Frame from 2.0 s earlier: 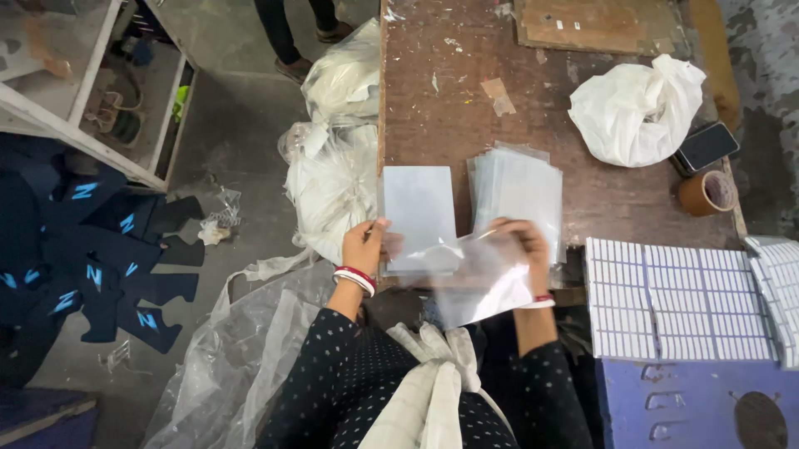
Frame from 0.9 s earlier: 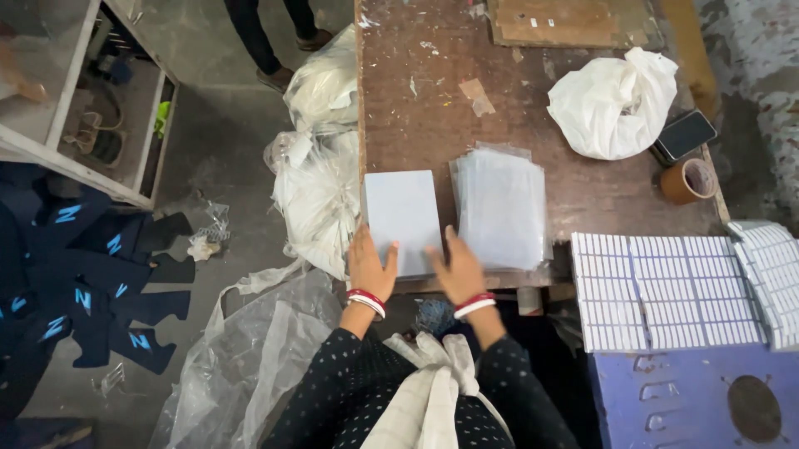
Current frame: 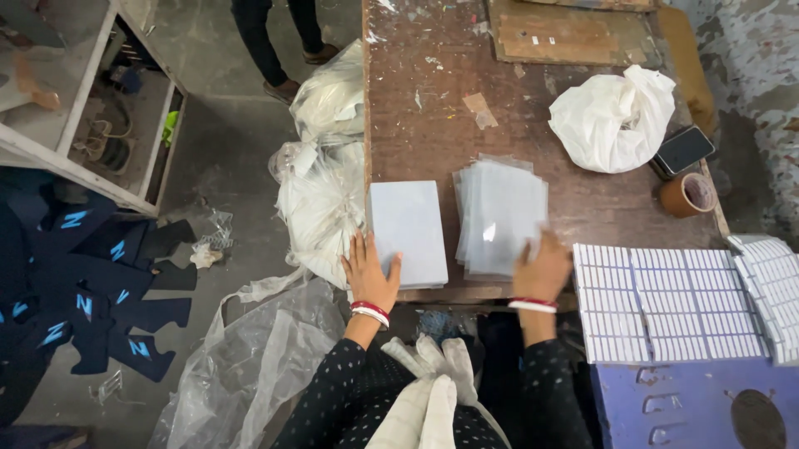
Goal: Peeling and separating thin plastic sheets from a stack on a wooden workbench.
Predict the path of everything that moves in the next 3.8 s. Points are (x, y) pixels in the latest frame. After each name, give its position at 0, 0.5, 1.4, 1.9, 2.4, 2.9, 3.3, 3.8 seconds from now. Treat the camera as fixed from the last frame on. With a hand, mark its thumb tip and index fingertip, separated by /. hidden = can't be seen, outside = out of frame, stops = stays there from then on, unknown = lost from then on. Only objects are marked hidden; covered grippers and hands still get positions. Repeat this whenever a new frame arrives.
clear plastic sheet: (509, 224) (407, 228) (407, 233) (408, 239) (408, 243) (392, 239) (409, 248) (417, 258)
clear plastic sheet: hidden hidden hidden (430, 235) (425, 238) (492, 220) (510, 225) (510, 225)
left hand: (399, 257)/(369, 233) (394, 255)/(378, 225) (401, 256)/(385, 247) (413, 264)/(403, 253) (426, 271)/(408, 239) (375, 254)/(376, 238) (387, 257)/(389, 243) (395, 267)/(390, 261)
right hand: (528, 242)/(540, 227) (420, 264)/(433, 243) (436, 252)/(442, 235) (411, 244)/(423, 227) (421, 245)/(417, 244) (529, 219)/(520, 215) (487, 248)/(494, 232) (449, 274)/(453, 259)

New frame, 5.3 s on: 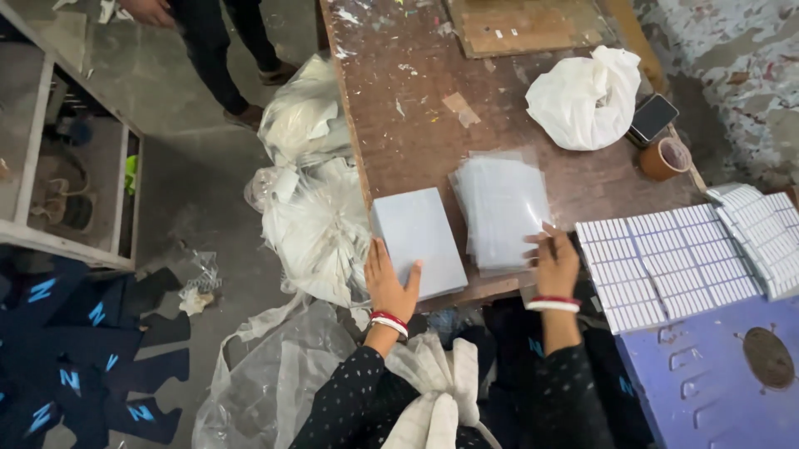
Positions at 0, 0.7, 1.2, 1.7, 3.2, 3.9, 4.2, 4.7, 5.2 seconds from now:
clear plastic sheet: (509, 215) (415, 236) (417, 240) hidden hidden hidden hidden hidden hidden
clear plastic sheet: hidden hidden (508, 211) (413, 236) hidden hidden hidden hidden hidden
clear plastic sheet: hidden hidden hidden hidden (416, 233) (458, 215) (413, 234) hidden hidden
left hand: (419, 264)/(377, 238) (418, 262)/(381, 237) (424, 263)/(376, 240) (422, 262)/(389, 233) (408, 269)/(388, 241) (431, 255)/(418, 242) (406, 259)/(370, 235) (404, 269)/(369, 249) (404, 257)/(361, 243)
right hand: (541, 235)/(539, 224) (444, 269)/(455, 244) (532, 234)/(543, 224) (429, 274)/(440, 252) (434, 260)/(455, 242) (484, 235)/(483, 227) (510, 227)/(519, 217) (424, 255)/(440, 228) (516, 218)/(521, 204)

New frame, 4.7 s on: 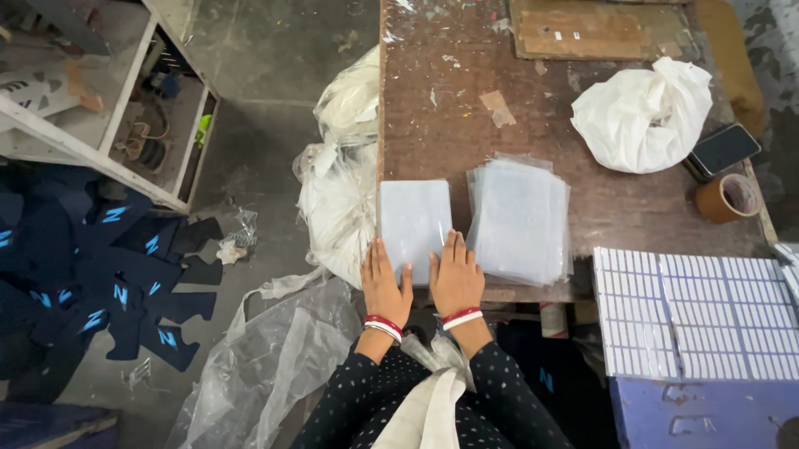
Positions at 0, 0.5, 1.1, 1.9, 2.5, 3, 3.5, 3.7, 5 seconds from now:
clear plastic sheet: hidden (522, 222) (528, 228) (417, 233) (417, 234) hidden hidden hidden hidden
clear plastic sheet: hidden hidden hidden hidden (533, 223) (456, 217) (418, 234) (416, 234) hidden
left hand: (408, 265)/(378, 239) (411, 254)/(372, 231) (418, 257)/(374, 233) (423, 258)/(388, 229) (417, 257)/(380, 229) (425, 260)/(398, 223) (408, 259)/(378, 233) (408, 259)/(382, 230) (423, 248)/(407, 221)
right hand: (430, 256)/(453, 231) (538, 237)/(548, 222) (475, 260)/(477, 242) (445, 258)/(451, 235) (450, 264)/(467, 241) (492, 243)/(498, 227) (438, 259)/(462, 238) (438, 263)/(460, 240) (496, 248)/(499, 238)

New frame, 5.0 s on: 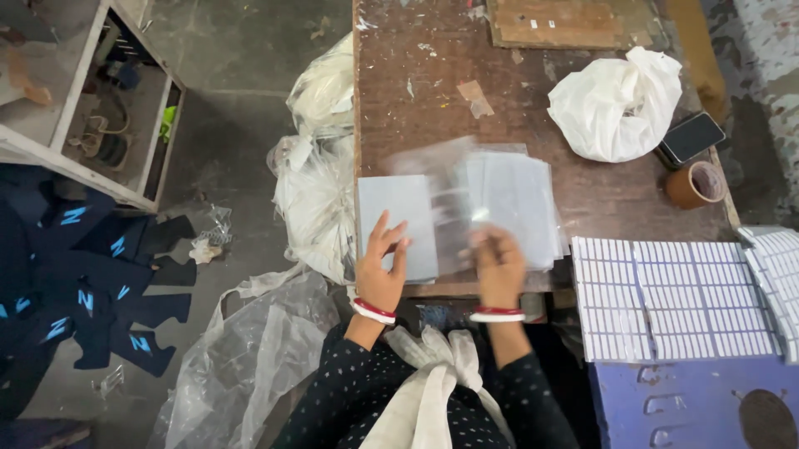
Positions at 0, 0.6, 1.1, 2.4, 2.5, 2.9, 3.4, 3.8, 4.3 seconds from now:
clear plastic sheet: (443, 206) (397, 226) hidden hidden hidden hidden hidden hidden hidden
clear plastic sheet: hidden (512, 211) (400, 219) hidden hidden hidden hidden hidden hidden
clear plastic sheet: hidden hidden hidden (452, 211) (437, 236) (424, 232) (400, 229) hidden hidden
clear plastic sheet: hidden hidden hidden hidden (512, 204) (515, 208) (497, 202) (400, 227) hidden
clear plastic sheet: hidden hidden hidden hidden hidden hidden hidden (515, 213) (398, 221)
left hand: (405, 240)/(389, 212) (392, 248)/(357, 223) (398, 250)/(369, 222) (397, 257)/(367, 225) (400, 258)/(369, 226) (402, 257)/(379, 227) (398, 255)/(378, 228) (399, 256)/(380, 229) (393, 251)/(365, 224)
right hand: (479, 237)/(482, 228) (419, 256)/(441, 236) (441, 252)/(439, 225) (491, 241)/(494, 222) (538, 234)/(542, 215) (451, 239)/(471, 219) (529, 198)/(529, 196) (432, 255)/(446, 238) (439, 250)/(438, 237)

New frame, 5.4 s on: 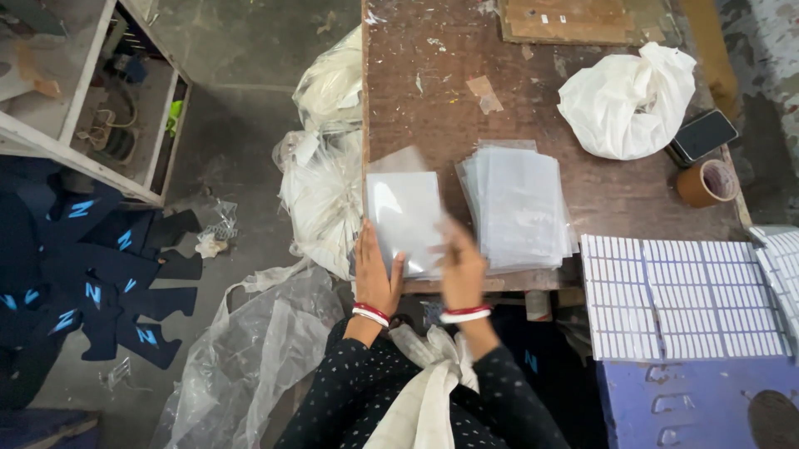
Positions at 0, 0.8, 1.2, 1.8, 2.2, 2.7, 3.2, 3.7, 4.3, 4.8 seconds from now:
clear plastic sheet: hidden hidden (492, 186) (401, 223) (402, 226) hidden hidden hidden hidden hidden
clear plastic sheet: hidden hidden hidden hidden (494, 188) (403, 226) (403, 227) hidden hidden hidden
clear plastic sheet: hidden hidden hidden hidden hidden hidden (436, 202) (405, 230) (405, 230) hidden
clear plastic sheet: hidden hidden hidden hidden hidden hidden hidden hidden (442, 201) (407, 230)
left hand: (402, 255)/(367, 224) (401, 255)/(372, 226) (398, 255)/(367, 225) (399, 255)/(372, 225) (400, 256)/(368, 224) (403, 258)/(371, 227) (397, 257)/(366, 228) (430, 287)/(374, 229) stops
right hand: (449, 242)/(448, 219) (419, 256)/(443, 227) (519, 229)/(527, 211) (421, 255)/(442, 230) (526, 231)/(529, 211) (433, 254)/(449, 234) (472, 236)/(471, 218) (453, 254)/(464, 232) (481, 247)/(483, 229) (469, 251)/(475, 232)

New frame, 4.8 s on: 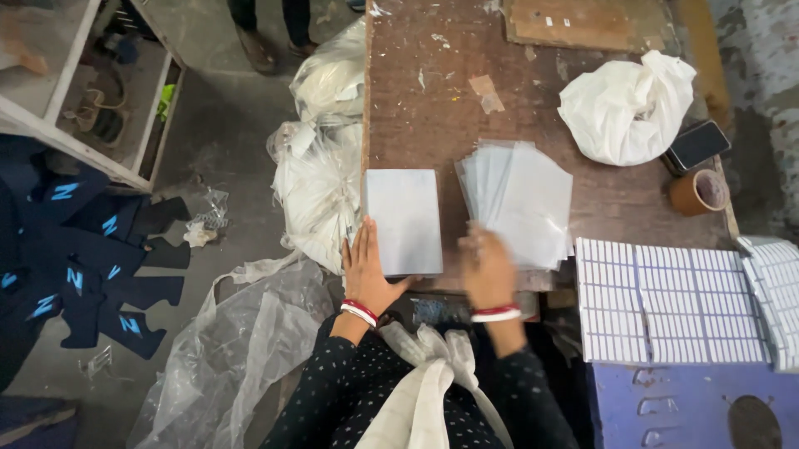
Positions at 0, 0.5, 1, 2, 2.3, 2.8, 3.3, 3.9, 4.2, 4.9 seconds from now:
clear plastic sheet: hidden (403, 220) (408, 221) (410, 216) (406, 207) (542, 179) (532, 204) stops
left hand: (420, 277)/(367, 220) (412, 278)/(370, 222) (421, 278)/(370, 221) (411, 256)/(373, 218) (409, 258)/(371, 218) (407, 258)/(376, 222) (407, 260)/(378, 225) (412, 257)/(367, 218) (411, 258)/(369, 220) (426, 277)/(371, 218)
right hand: (465, 246)/(472, 227) (422, 257)/(428, 229) (428, 249)/(446, 228) (445, 234)/(450, 246) (441, 241)/(439, 235) (585, 226)/(582, 221) (421, 237)/(442, 217) (567, 234)/(585, 224) (435, 250)/(455, 233) (558, 226)/(575, 218)

